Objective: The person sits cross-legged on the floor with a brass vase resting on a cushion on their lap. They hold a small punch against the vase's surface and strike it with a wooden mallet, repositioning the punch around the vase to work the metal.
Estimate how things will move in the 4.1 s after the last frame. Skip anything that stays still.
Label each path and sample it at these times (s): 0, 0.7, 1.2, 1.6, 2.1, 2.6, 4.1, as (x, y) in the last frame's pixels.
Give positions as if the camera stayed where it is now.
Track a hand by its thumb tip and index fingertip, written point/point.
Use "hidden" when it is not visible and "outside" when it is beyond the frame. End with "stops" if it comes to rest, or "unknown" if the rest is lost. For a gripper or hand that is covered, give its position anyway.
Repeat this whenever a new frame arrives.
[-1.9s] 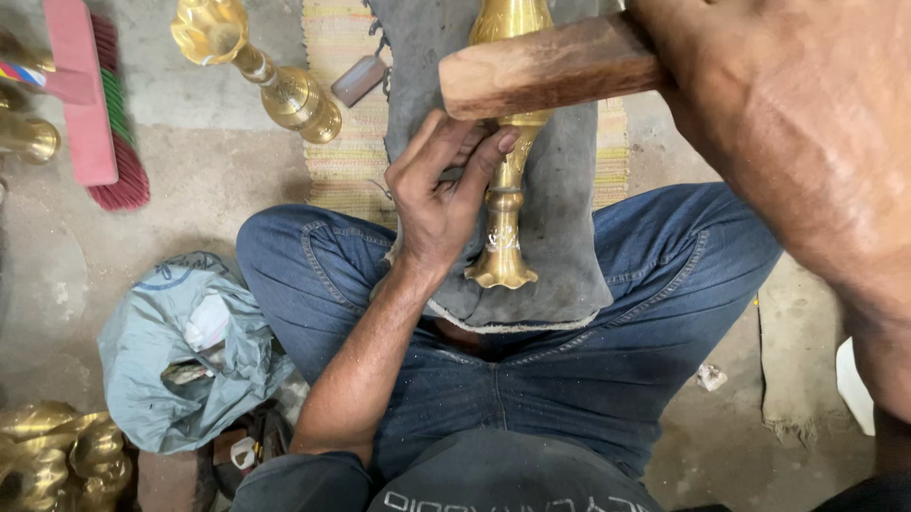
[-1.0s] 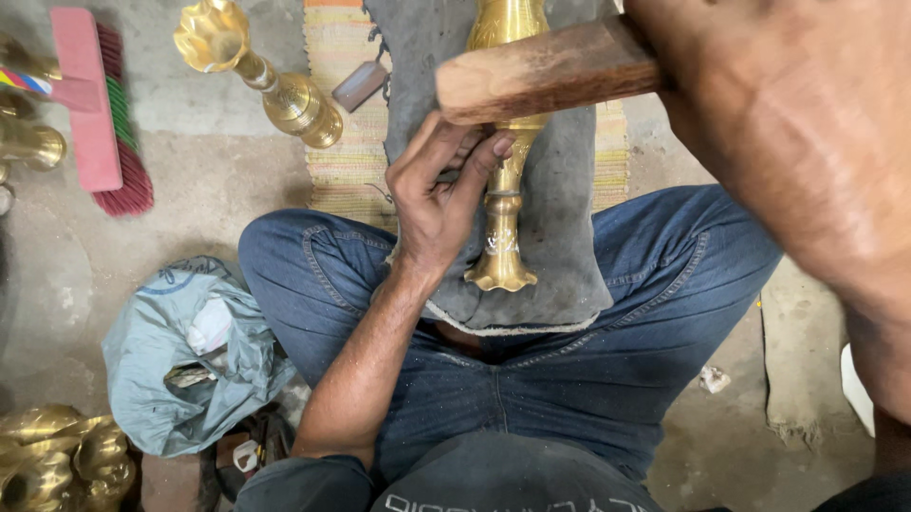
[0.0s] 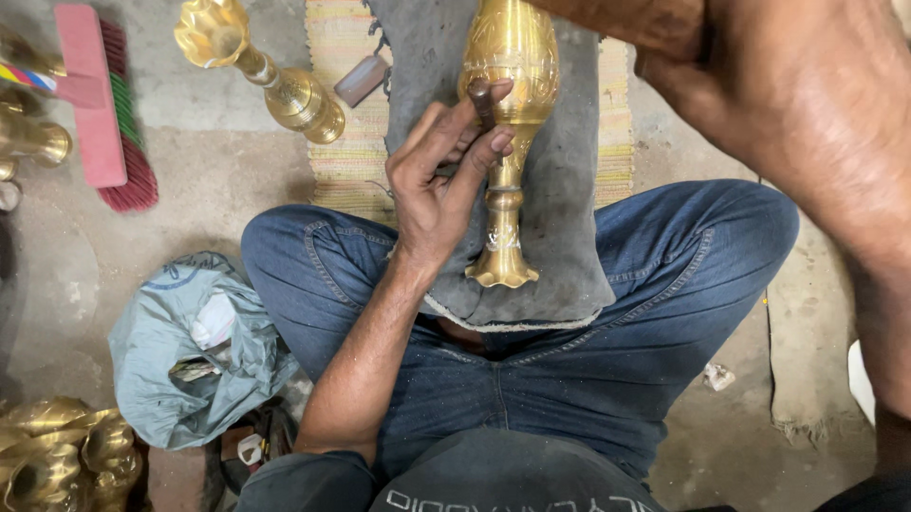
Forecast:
wooden mallet: (626, 17) (560, 49) (562, 62) (567, 59) (563, 55) (553, 66) (582, 55)
small metal punch: (483, 105) (487, 115) (490, 119) (494, 118) (491, 114) (484, 127) (488, 117)
left hand: (505, 140)/(494, 96) (506, 140)/(497, 95) (507, 138)/(500, 103) (509, 136)/(498, 112) (505, 140)/(499, 106) (499, 152)/(493, 116) (495, 154)/(482, 110)
right hand: (660, 58)/(696, 22) (654, 80)/(686, 31) (659, 73)/(667, 27) (664, 74)/(675, 33) (652, 72)/(675, 39) (638, 84)/(658, 40) (656, 93)/(674, 47)

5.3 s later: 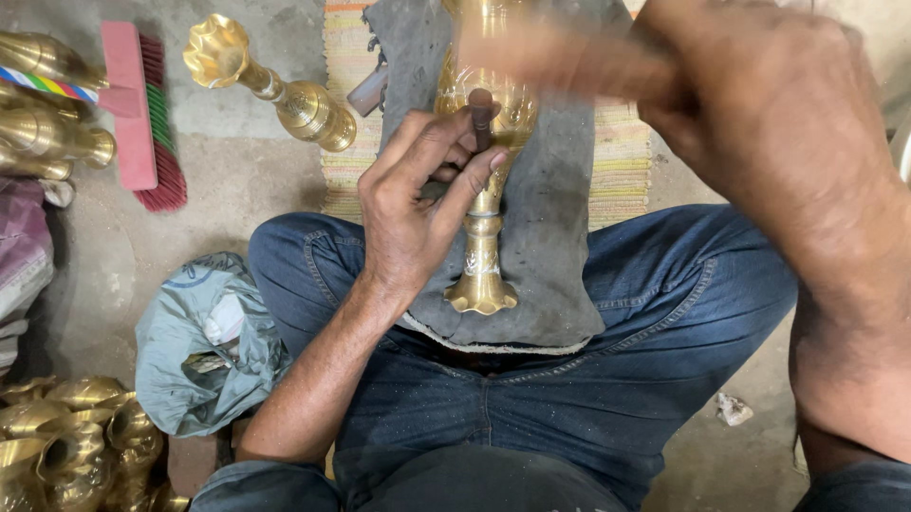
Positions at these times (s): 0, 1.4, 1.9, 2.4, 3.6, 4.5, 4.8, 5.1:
wooden mallet: (572, 57) (568, 54) (571, 67) (562, 87) (551, 54) (553, 52) (558, 41) (548, 91)
small metal punch: (481, 119) (479, 120) (480, 131) (478, 144) (471, 136) (469, 134) (469, 133) (475, 150)
left hand: (496, 160)/(479, 117) (495, 161)/(475, 119) (494, 167)/(477, 124) (493, 161)/(474, 125) (494, 172)/(476, 128) (492, 171)/(477, 124) (492, 169)/(476, 131) (491, 170)/(472, 141)
right hand: (653, 89)/(676, 58) (654, 89)/(671, 37) (642, 94)/(661, 43) (643, 95)/(662, 49) (636, 90)/(648, 38) (635, 93)/(649, 33) (640, 100)/(649, 47) (635, 101)/(648, 57)

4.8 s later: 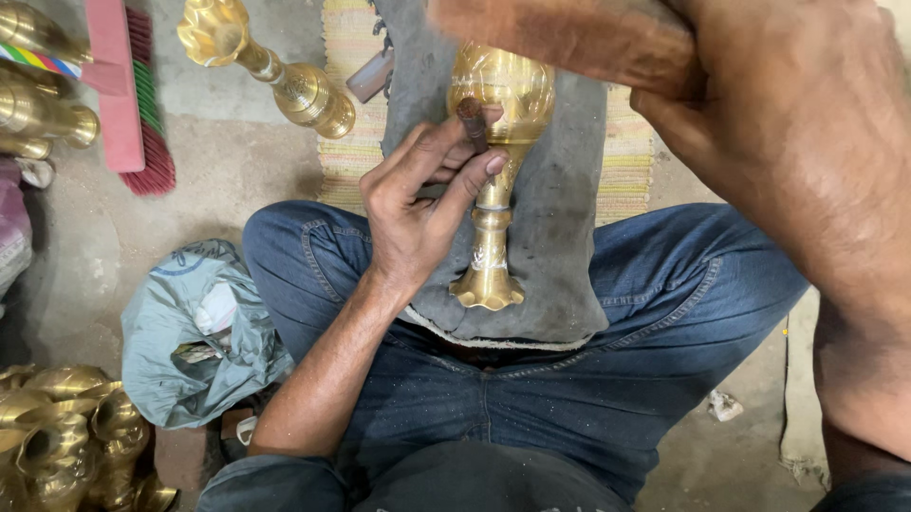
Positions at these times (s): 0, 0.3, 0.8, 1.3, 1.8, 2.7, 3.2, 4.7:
wooden mallet: (572, 31) (559, 83) (553, 85) (548, 77) (554, 84) (541, 74) (552, 33) (542, 91)
small metal punch: (474, 124) (479, 141) (477, 144) (478, 143) (479, 145) (474, 143) (472, 127) (474, 154)

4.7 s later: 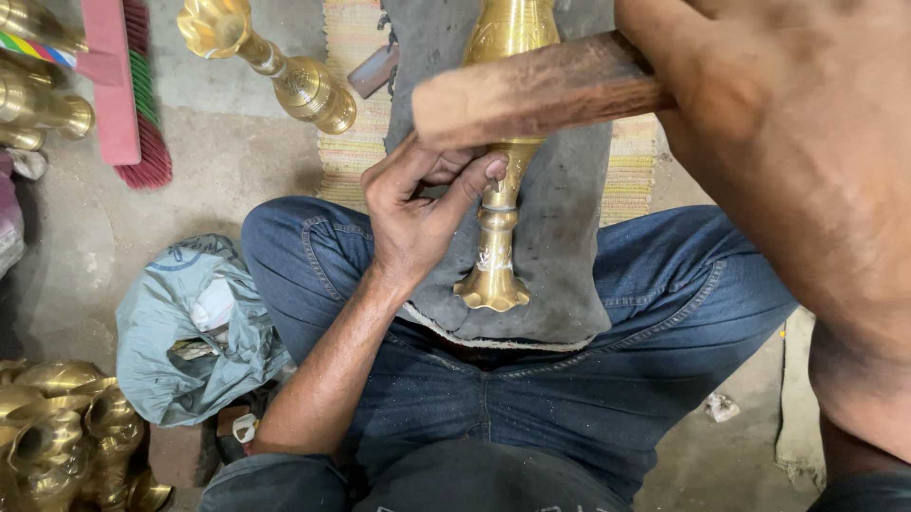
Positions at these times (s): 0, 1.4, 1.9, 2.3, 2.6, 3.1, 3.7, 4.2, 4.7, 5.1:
wooden mallet: (548, 90) (520, 331) (514, 342) (535, 350) (658, 201) (632, 142) (643, 116) (649, 113) (694, 96) (648, 124)
small metal punch: (477, 152) hidden (434, 217) (476, 117) (528, 124) (538, 131) (541, 123) (550, 127) (550, 122) (547, 129)
engraved brass vase: (508, 146) (513, 116) (514, 127) (506, 102) stops
right hand: (653, 84)/(662, 35) (538, 313)/(500, 280) (530, 310)/(518, 294) (539, 320)/(538, 285) (623, 235)/(663, 218) (642, 197)/(665, 129) (667, 158)/(702, 132) (683, 157)/(705, 118) (678, 149)/(724, 127) (681, 174)/(716, 142)

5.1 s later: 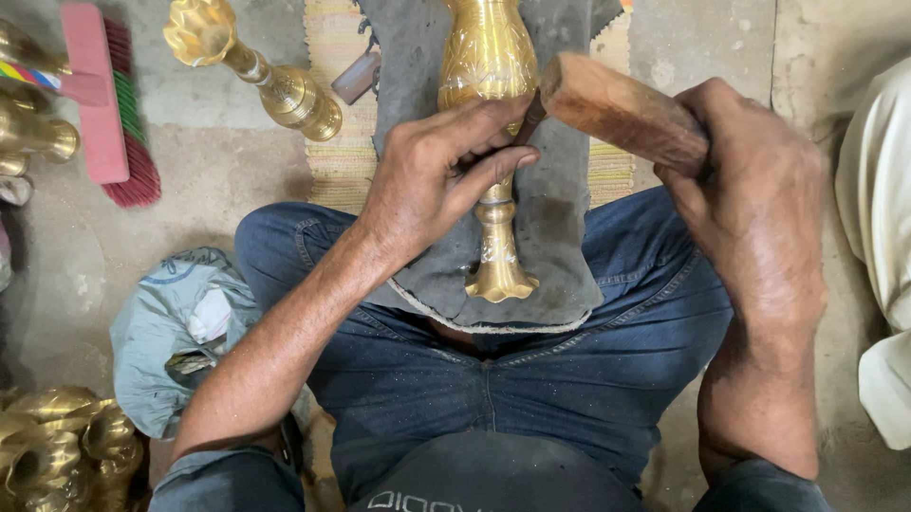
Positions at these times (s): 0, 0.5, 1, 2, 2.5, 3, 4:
wooden mallet: (626, 111) (643, 105) (661, 91) (669, 91) (685, 82) (636, 109) (633, 109)
right hand: (661, 157)/(691, 122) (661, 140)/(691, 113) (658, 145)/(688, 111) (675, 148)/(707, 118) (665, 137)/(717, 110) (675, 166)/(700, 127) (670, 147)/(700, 111)

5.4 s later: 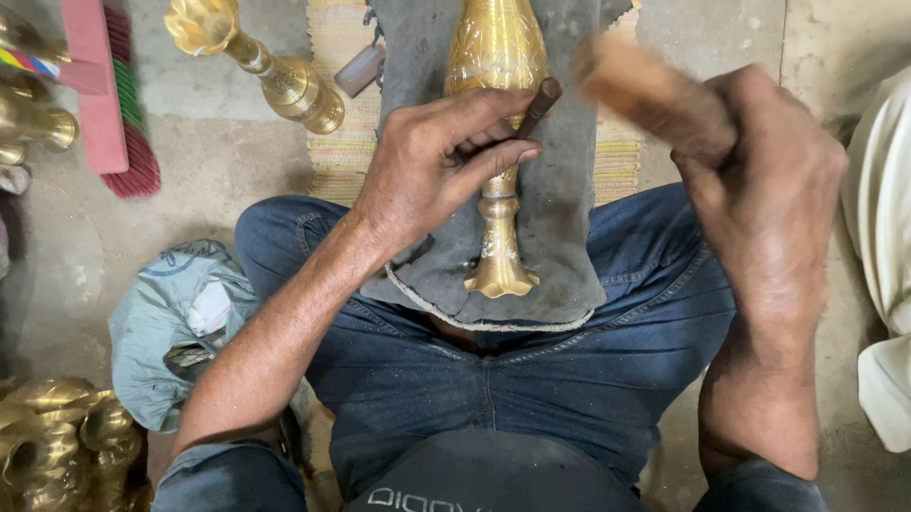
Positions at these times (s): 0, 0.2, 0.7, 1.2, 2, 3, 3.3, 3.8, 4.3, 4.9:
wooden mallet: (658, 97) (645, 106) (690, 78) (653, 93) (673, 70) (633, 88) (631, 95) (653, 81) (683, 49) (609, 85)
small metal punch: (537, 110) (536, 109) (536, 109) (535, 107) (522, 107) (535, 117) (528, 115) (523, 118) (536, 108) (500, 112)
left hand: (527, 158)/(531, 99) (524, 159)/(526, 98) (525, 158)/(526, 97) (524, 156)/(524, 100) (517, 153)/(519, 102) (527, 158)/(528, 103) (523, 160)/(522, 103) (522, 161)/(518, 107) (529, 158)/(524, 101) (504, 142)/(495, 104)
right hand: (680, 132)/(711, 111) (682, 149)/(712, 123) (674, 140)/(716, 112) (673, 143)/(710, 114) (677, 130)/(712, 101) (683, 125)/(715, 98) (678, 139)/(706, 99) (688, 129)/(723, 100) (681, 110)/(718, 89) (632, 107)/(678, 71)

